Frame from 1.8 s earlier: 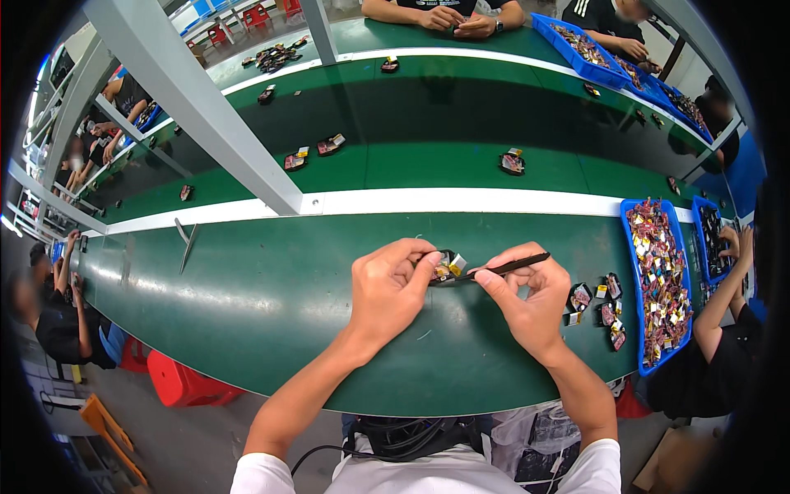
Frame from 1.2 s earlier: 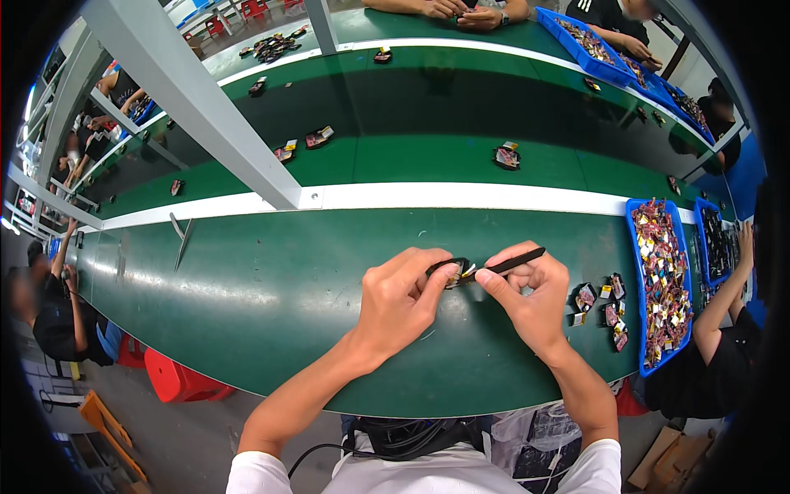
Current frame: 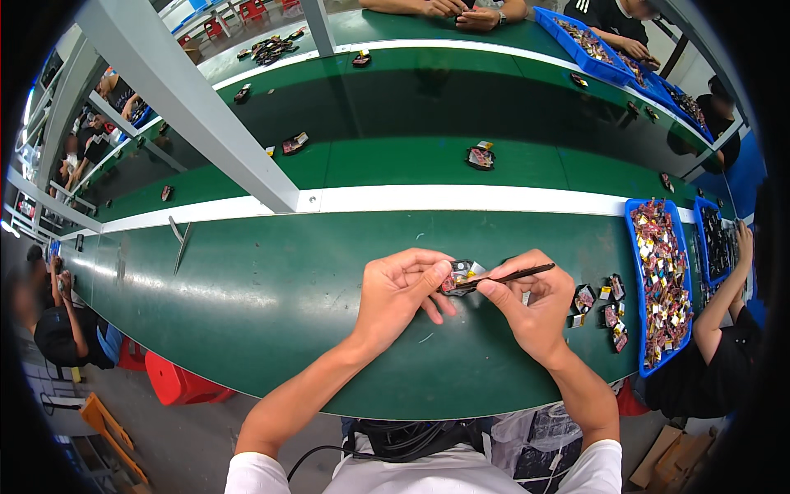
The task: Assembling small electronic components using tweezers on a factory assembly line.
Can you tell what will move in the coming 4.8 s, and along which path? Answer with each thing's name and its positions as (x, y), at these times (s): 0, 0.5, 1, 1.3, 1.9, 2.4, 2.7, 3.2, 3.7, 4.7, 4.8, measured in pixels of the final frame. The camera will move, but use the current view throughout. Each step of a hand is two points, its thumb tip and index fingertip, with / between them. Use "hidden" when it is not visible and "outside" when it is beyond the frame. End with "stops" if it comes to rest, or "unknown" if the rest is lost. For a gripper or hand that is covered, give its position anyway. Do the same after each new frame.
black tweezers: (506, 277) (505, 278) (499, 284) (497, 287) (496, 299) (498, 296) (498, 292) (495, 322) (515, 284) (511, 265) (509, 267)
small black electronic module with battery: (460, 277) (458, 279) (456, 281) (451, 276) (453, 276) (456, 275) (454, 274) (457, 286) (403, 205) (265, 144) (265, 144)
small black electronic module with battery: (480, 156) (480, 156) (480, 156) (480, 156) (480, 156) (480, 156) (480, 156) (480, 156) (480, 156) (406, 207) (419, 240)
left hand: (444, 264)/(452, 261) (443, 269)/(451, 264) (448, 276)/(453, 265) (444, 273)/(448, 261) (446, 273)/(449, 262) (446, 273)/(448, 261) (446, 270)/(448, 257) (449, 279)/(450, 269) (387, 192)/(387, 194) (388, 193)/(383, 199) (404, 227)/(403, 227)
right hand: (483, 283)/(494, 274) (484, 284)/(494, 276) (479, 289)/(489, 281) (481, 290)/(492, 280) (479, 300)/(486, 298) (478, 303)/(483, 301) (479, 295)/(493, 287) (489, 313)/(484, 317) (493, 288)/(510, 279) (492, 275)/(504, 261) (494, 275)/(506, 262)

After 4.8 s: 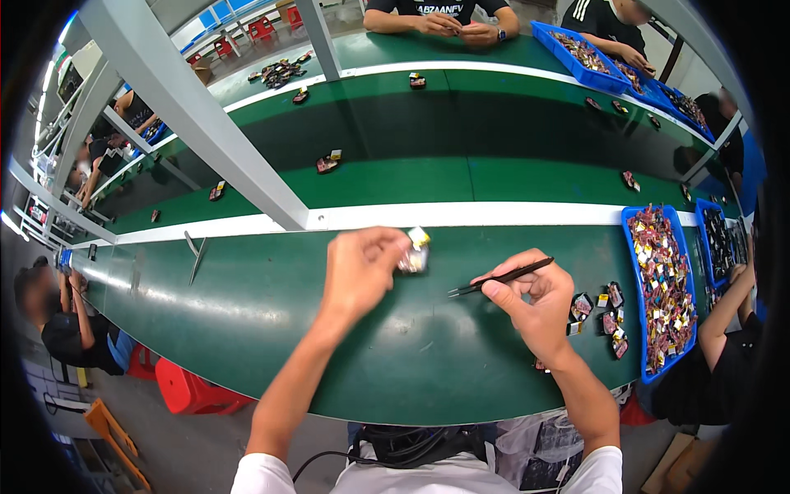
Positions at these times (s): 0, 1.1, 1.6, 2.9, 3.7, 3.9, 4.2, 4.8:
black tweezers: (502, 277) (495, 278) (494, 278) (499, 291) (491, 312) (490, 330) (501, 302) (569, 224)
small black electronic module with battery: (413, 253) (428, 273) (428, 273) (429, 279) (428, 277) (439, 282) (447, 270) (310, 182)
left hand: (403, 242)/(403, 243) (437, 278)/(439, 265) (440, 281)/(442, 266) (438, 284)/(448, 269) (441, 285)/(447, 270) (443, 287)/(449, 275) (434, 267)/(438, 258) (468, 241)/(454, 247)
right hand: (488, 285)/(499, 272) (481, 285)/(490, 274) (480, 283)/(489, 275) (478, 297)/(490, 289) (474, 309)/(479, 307) (476, 318)/(472, 319) (473, 306)/(478, 301) (558, 226)/(569, 215)

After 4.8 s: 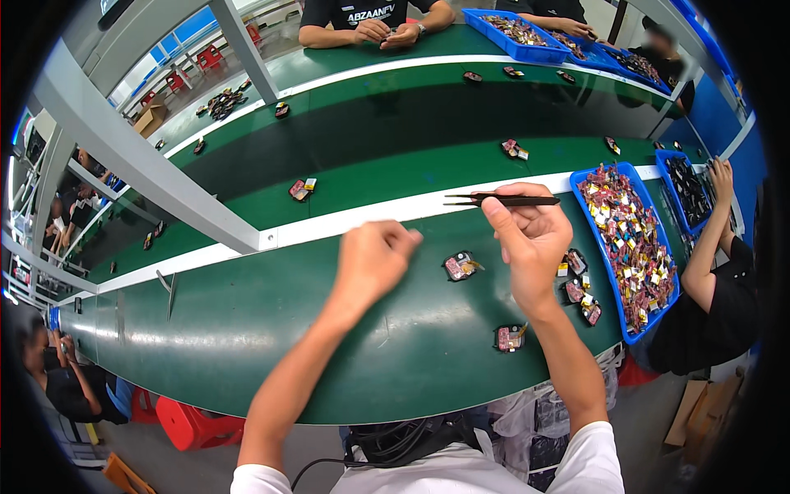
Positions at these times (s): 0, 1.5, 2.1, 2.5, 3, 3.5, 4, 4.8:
black tweezers: (501, 200) (444, 261) (448, 257) (446, 260) (442, 275) (439, 286) (437, 281) (437, 306)
small black electronic module with battery: (460, 266) (394, 271) (401, 273) (406, 276) (403, 277) stops
left hand: (412, 235)/(401, 243) (384, 269)/(384, 261) (390, 273)/(388, 261) (389, 274)/(392, 261) (385, 271)/(390, 261) (381, 267)/(387, 262) unknown
right hand: (489, 204)/(500, 192) (428, 270)/(436, 257) (432, 266)/(441, 255) (431, 270)/(439, 258) (426, 279)/(435, 271) (420, 290)/(431, 283) (420, 287)/(429, 276) (419, 301)/(416, 302)

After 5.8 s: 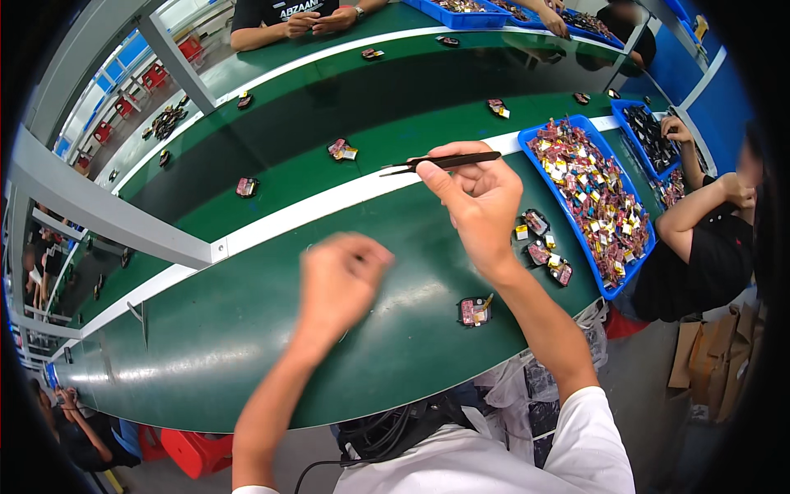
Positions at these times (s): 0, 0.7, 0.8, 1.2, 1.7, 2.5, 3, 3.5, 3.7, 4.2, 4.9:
black tweezers: (441, 162) (422, 175) (422, 175) (386, 253) (380, 259) (381, 252) (384, 250) (387, 262) (387, 262) (384, 259) (381, 282)
small black electronic module with battery: (474, 311) (455, 309) (417, 301) (320, 269) (310, 270) (298, 274) (297, 272) (288, 280) (281, 281) (266, 280) (252, 286)
left hand: (382, 257)/(378, 256) (448, 302)/(432, 298) (412, 293)/(399, 293) (327, 261)/(325, 264) (327, 263)/(324, 263) (329, 267)/(325, 263) (331, 269)/(325, 260) (324, 265)/(342, 256) (324, 265)/(342, 256) (327, 270)/(335, 252) (330, 268)/(337, 254)
right hand: (424, 168)/(435, 156) (407, 182)/(418, 170) (409, 184)/(418, 170) (376, 264)/(382, 250) (371, 268)/(378, 254) (371, 258)/(380, 247) (371, 258)/(378, 248) (369, 272)/(376, 262) (370, 271)/(378, 261) (369, 268)/(377, 254) (367, 285)/(369, 282)

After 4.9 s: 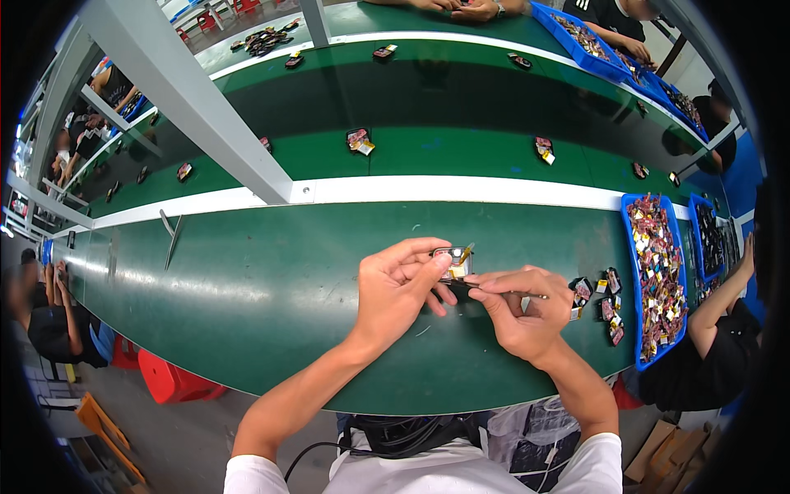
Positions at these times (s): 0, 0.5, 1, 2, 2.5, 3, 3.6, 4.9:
black tweezers: (496, 290) (526, 254) (523, 236) (498, 257) (489, 264) (494, 260) (497, 269) (494, 279)
small black electronic module with battery: (454, 266) (448, 220) (395, 144) stops
small black electronic module with battery: (359, 142) (359, 142) (339, 146) (440, 267) (439, 267) (446, 268) stops
left hand: (444, 257)/(451, 245) (440, 209)/(442, 207) (338, 127)/(335, 124) (430, 249)/(431, 246) (437, 259)/(437, 253) (443, 264)/(444, 252) (443, 256)/(447, 253) (438, 259)/(443, 253)
right hand: (480, 287)/(486, 286) (507, 255)/(522, 245) (507, 239)/(518, 231) (484, 264)/(494, 250) (474, 272)/(484, 261) (480, 266)/(486, 258) (481, 273)/(493, 265) (475, 282)/(487, 273)

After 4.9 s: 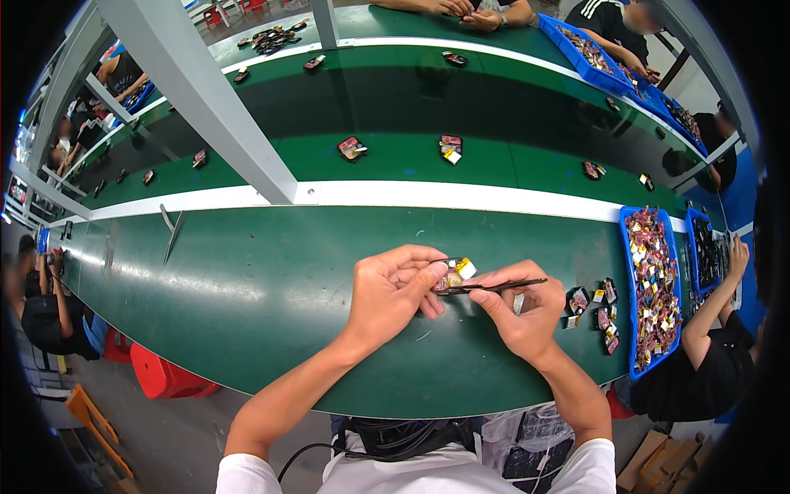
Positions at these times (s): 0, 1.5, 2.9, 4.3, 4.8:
black tweezers: (494, 287) (494, 298) (513, 260) (494, 277) (499, 265)
small black electronic module with battery: (454, 275) (454, 279) (430, 150) stops
small black electronic module with battery: (451, 148) (451, 148) (385, 155) (451, 268) (457, 265)
left hand: (439, 265)/(444, 260) (445, 272)/(447, 265) (385, 139)/(379, 135) (444, 258)/(440, 256) (449, 265)/(444, 254)
right hand: (475, 290)/(487, 281) (473, 300)/(485, 297) (492, 264)/(504, 255) (483, 278)/(494, 269) (486, 272)/(492, 262)

